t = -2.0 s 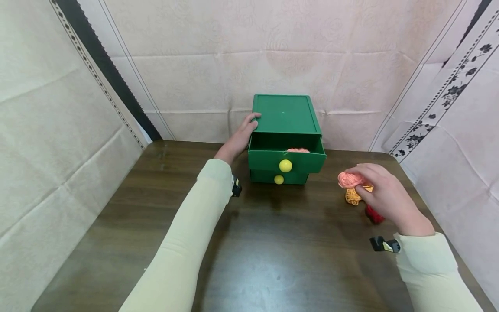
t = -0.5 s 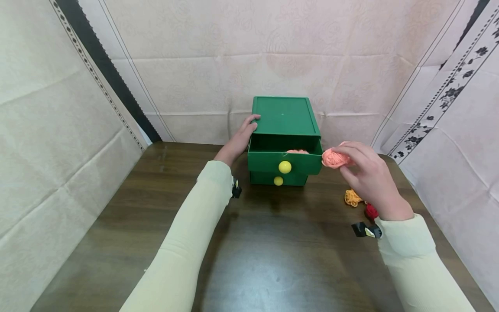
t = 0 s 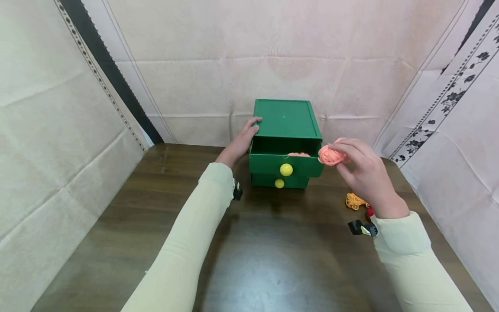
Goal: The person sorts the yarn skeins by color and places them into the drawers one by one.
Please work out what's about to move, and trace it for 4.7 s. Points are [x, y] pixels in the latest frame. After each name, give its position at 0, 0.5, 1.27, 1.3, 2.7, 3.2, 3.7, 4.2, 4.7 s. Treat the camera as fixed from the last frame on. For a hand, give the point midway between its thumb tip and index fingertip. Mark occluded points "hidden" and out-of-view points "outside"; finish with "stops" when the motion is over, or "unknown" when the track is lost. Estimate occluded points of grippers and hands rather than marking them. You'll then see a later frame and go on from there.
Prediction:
pink yarn skein: [333, 154] [327, 149] [313, 143] [312, 143] [297, 146] [290, 147] [283, 148] [280, 148] [280, 144]
right hand: [331, 155] [324, 150] [309, 144] [308, 144] [302, 145] [296, 146] [289, 147] [284, 149] [287, 147]

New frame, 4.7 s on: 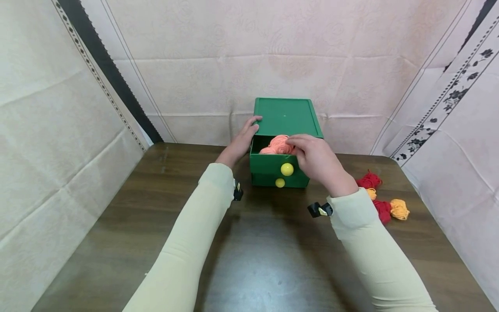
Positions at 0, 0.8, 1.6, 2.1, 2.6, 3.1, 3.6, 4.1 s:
green drawer with yellow knob: [288, 160] [288, 160] [288, 161] [288, 163] [288, 158] [288, 153] [287, 148] [287, 145]
right hand: [288, 147] [285, 168] [279, 174] [280, 176] [280, 169] [280, 162] [280, 156] [279, 151]

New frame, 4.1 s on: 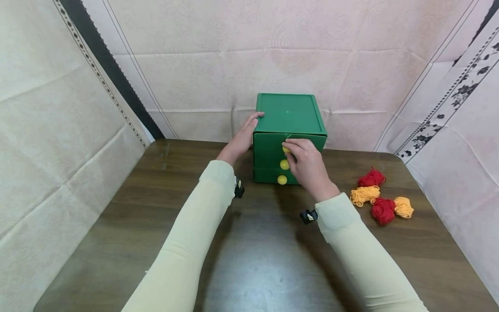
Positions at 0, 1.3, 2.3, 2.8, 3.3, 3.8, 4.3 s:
right hand: [282, 149] [282, 150] [283, 163] [280, 165] [279, 166] [280, 168] [280, 171]

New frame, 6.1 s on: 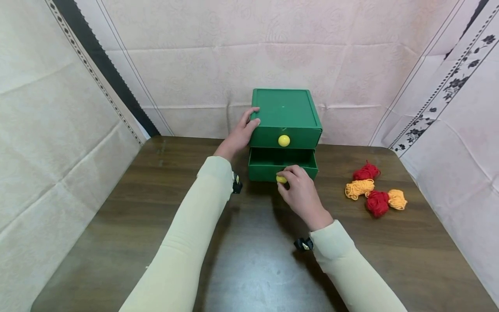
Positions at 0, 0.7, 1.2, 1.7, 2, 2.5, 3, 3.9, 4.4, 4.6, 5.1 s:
long yellow-orange yarn skein: [359, 188] [359, 188] [359, 188] [359, 188] [359, 188] [359, 188] [359, 188] [356, 186] [354, 182] [350, 178] [344, 171]
right hand: [275, 180] [276, 186] [278, 185] [302, 172] [318, 167] [341, 166] [353, 174] [354, 188] [354, 185] [352, 181] [347, 174]

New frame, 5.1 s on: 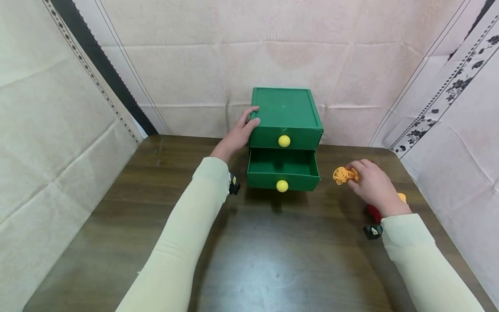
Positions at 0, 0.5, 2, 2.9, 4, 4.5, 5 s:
long yellow-orange yarn skein: [346, 175] [341, 171] [326, 161] [312, 161] [300, 163] [291, 169] [291, 169]
right hand: [347, 175] [343, 171] [327, 162] [313, 162] [300, 163] [301, 164] [308, 164]

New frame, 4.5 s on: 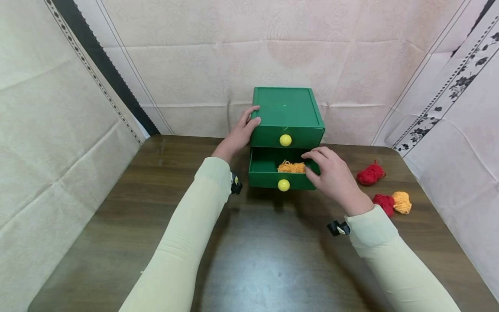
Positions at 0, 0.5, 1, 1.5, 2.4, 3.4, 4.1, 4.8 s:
right hand: [303, 163] [310, 163] [322, 161] [333, 161] [348, 164] [365, 169] [375, 175] [388, 182]

